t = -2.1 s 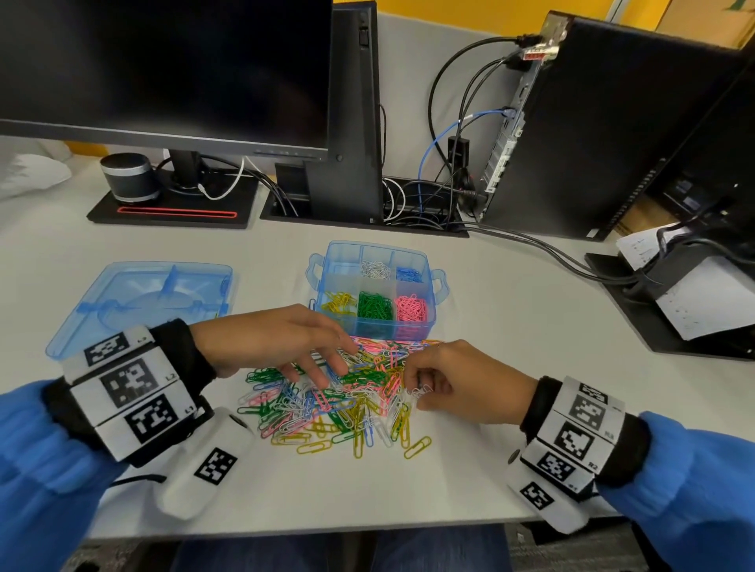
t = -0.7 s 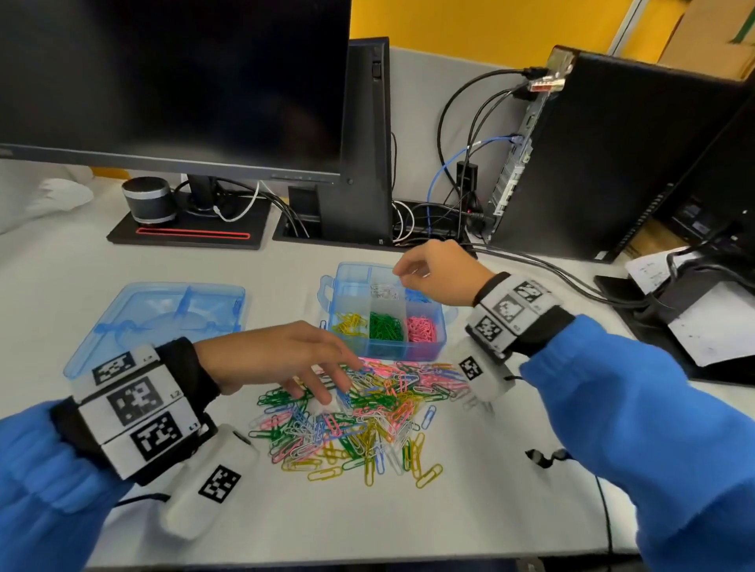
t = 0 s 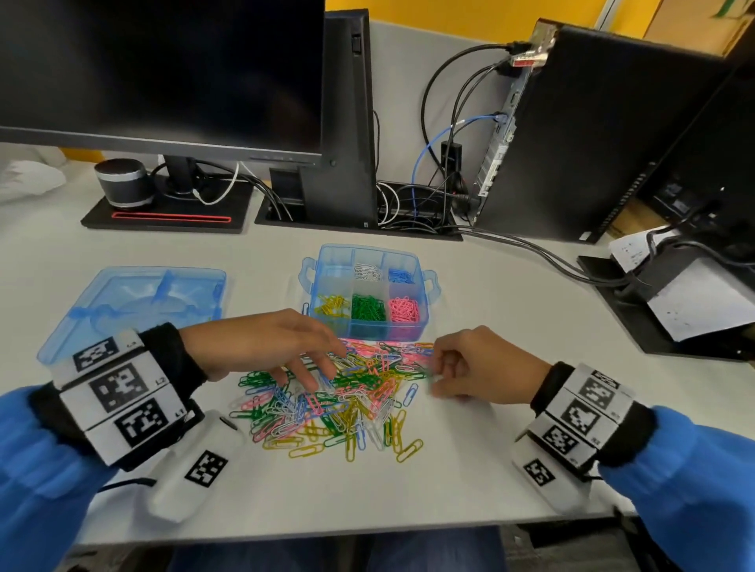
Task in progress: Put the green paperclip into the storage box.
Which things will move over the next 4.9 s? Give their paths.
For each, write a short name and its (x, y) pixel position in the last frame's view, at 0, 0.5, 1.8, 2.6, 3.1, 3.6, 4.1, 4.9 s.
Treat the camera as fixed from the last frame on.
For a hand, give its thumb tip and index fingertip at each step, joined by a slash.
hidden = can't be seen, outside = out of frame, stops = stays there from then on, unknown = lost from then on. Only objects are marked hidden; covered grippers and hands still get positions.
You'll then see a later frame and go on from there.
small bunch of mixed-color paperclips: hidden hidden (336, 314) (326, 317) (335, 315) (334, 316) (337, 329) (339, 326)
pink paperclip: hidden hidden hidden hidden (338, 306) (350, 297) (370, 277) hidden
left hand: (336, 341)/(351, 358) (329, 334)/(345, 357) (329, 279)/(378, 294) (316, 273)/(368, 300) (336, 291)/(363, 300) (335, 294)/(364, 298) (336, 304)/(371, 312) (327, 293)/(372, 311)
right hand: (432, 393)/(441, 378) (367, 398)/(340, 364) (357, 302)/(350, 290) (356, 293)/(350, 286) (346, 307)/(350, 309) (355, 299)/(361, 300) (380, 265)/(382, 281) (400, 270)/(411, 280)

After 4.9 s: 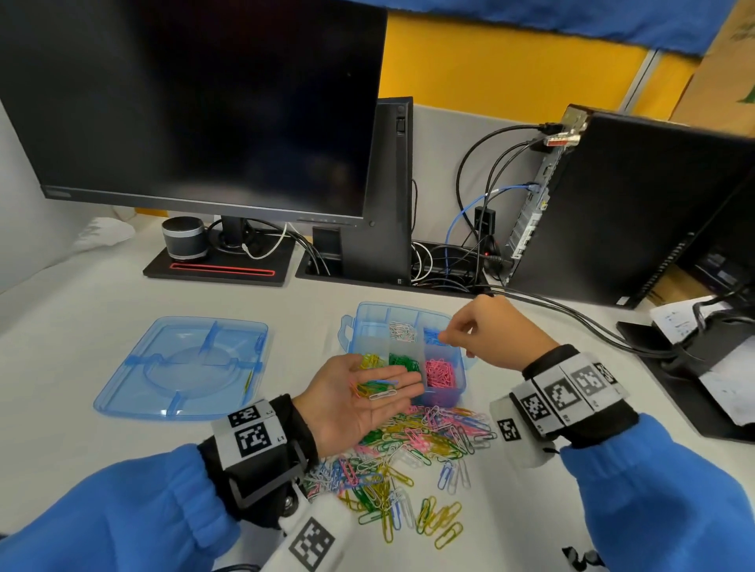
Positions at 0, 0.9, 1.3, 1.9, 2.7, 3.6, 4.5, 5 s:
small bunch of mixed-color paperclips: (376, 389) (380, 379) (383, 381) (388, 384) (378, 386) (378, 380) (316, 325) (328, 331)
green paperclip: hidden hidden hidden hidden (380, 384) (395, 352) hidden hidden
yellow paperclip: hidden hidden hidden hidden hidden hidden (309, 325) (323, 331)
left hand: (367, 355)/(410, 376) (355, 330)/(409, 364) (353, 330)/(418, 363) (346, 327)/(414, 368) (353, 323)/(420, 366) (380, 344)/(409, 355) (310, 303)/(342, 292) (321, 308)/(356, 306)
right hand: (438, 334)/(448, 344) (413, 351)/(401, 350) (361, 390)/(362, 388) (442, 346)/(439, 349) (383, 383)/(376, 382) (405, 352)/(402, 355) (358, 351)/(358, 336) (426, 300)/(421, 304)

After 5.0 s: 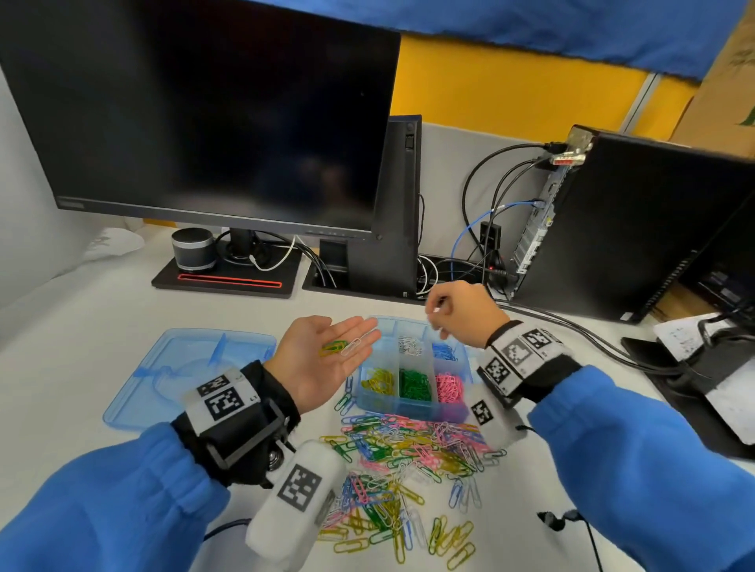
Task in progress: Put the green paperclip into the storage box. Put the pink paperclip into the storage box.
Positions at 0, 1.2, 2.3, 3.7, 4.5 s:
small bunch of mixed-color paperclips: (339, 346) (374, 383) hidden hidden hidden
yellow paperclip: (334, 346) (398, 343) hidden hidden hidden
left hand: (332, 322)/(366, 321) (375, 342)/(402, 361) (372, 343)/(369, 368) (398, 366)/(396, 403) (321, 472)/(308, 434)
right hand: (434, 315)/(430, 318) (405, 342)/(403, 345) (419, 357)/(412, 360) (467, 429)/(459, 424) (442, 447)/(437, 409)

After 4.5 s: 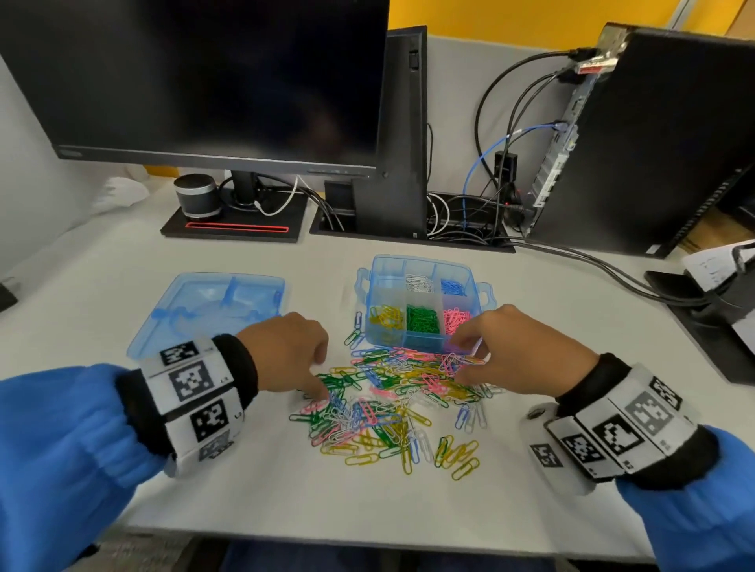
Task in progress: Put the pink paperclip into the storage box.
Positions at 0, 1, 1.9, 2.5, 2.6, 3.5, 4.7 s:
yellow paperclip: hidden hidden hidden (371, 516) (365, 527) outside outside
bunch of yellow paperclips: (458, 456) (458, 456) (458, 456) (458, 456) (451, 453) (444, 363) hidden
left hand: (332, 398)/(319, 366) (424, 305)/(419, 307) (338, 441)/(341, 386) (396, 477)/(365, 416) (396, 516)/(370, 445) (383, 454)/(372, 422) (357, 436)/(361, 439)
right hand: (448, 374)/(444, 340) (470, 344)/(464, 324) (420, 415)/(413, 387) (463, 486)/(462, 437) (457, 474)/(456, 437) (448, 374)/(455, 375) outside

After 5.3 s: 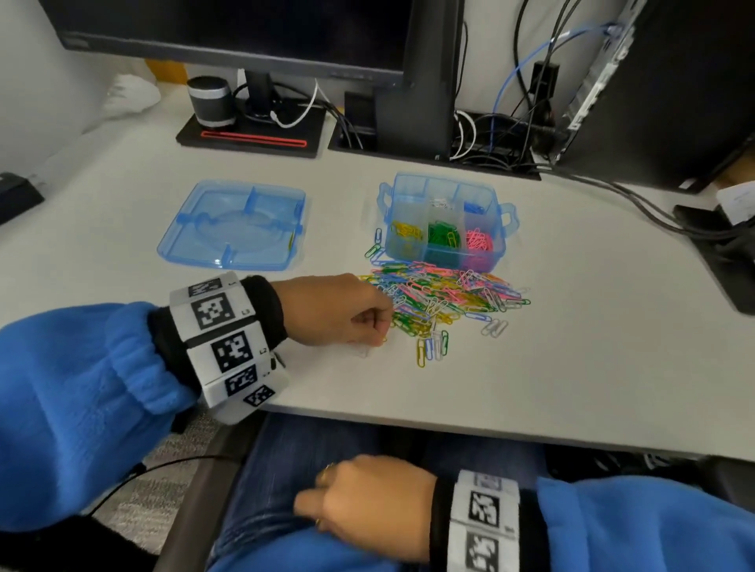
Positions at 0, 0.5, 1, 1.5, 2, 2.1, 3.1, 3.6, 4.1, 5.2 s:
handful of mixed-color paperclips: hidden hidden hidden hidden hidden hidden (442, 229) (420, 243) (423, 248) (437, 258)
left hand: (383, 337)/(380, 338) (401, 250)/(398, 254) (422, 200)/(414, 206) (402, 201)/(401, 208) (374, 293)/(377, 263) (376, 309)/(377, 277) (415, 205)/(443, 264) (432, 224)/(463, 228) (437, 224)/(470, 225) (444, 228)/(475, 251)
right hand: (318, 508)/(308, 497) (431, 199)/(430, 203) (459, 219)/(456, 225) (460, 233)/(459, 235) (454, 234)/(450, 230) (444, 291)/(439, 272) (450, 235)/(450, 223) (458, 227)/(438, 213) (440, 228)/(444, 224) (458, 223)/(457, 227)

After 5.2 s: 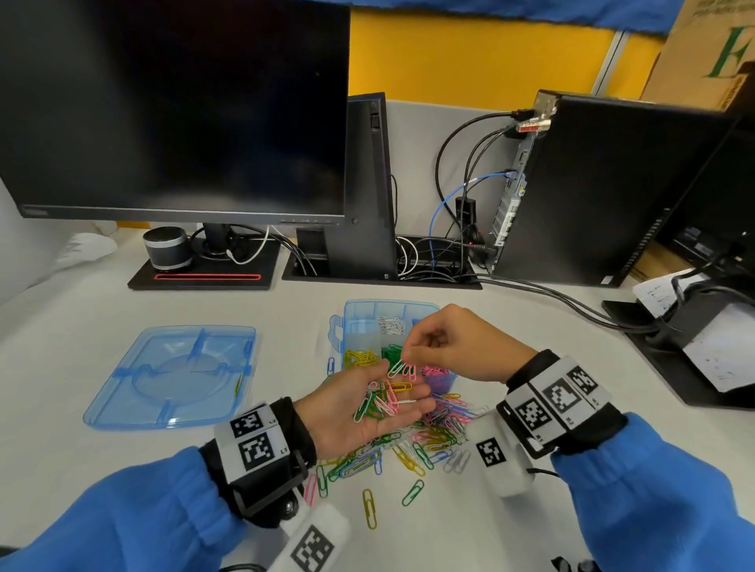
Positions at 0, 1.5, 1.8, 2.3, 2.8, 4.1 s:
handful of mixed-color paperclips: (386, 395) (359, 382) (361, 384) (351, 384) (360, 380) (353, 376)
few green paperclips: hidden (348, 388) (353, 388) (346, 387) (356, 356) hidden
left hand: (390, 362)/(422, 385) (367, 351)/(397, 361) (362, 346)/(391, 353) (357, 354)/(364, 359) (368, 351)/(393, 349) (356, 349)/(382, 356)
right hand: (402, 356)/(402, 361) (376, 344)/(372, 343) (360, 373)/(363, 368) (352, 390)/(341, 382) (361, 354)/(358, 357) (366, 375)/(369, 379)

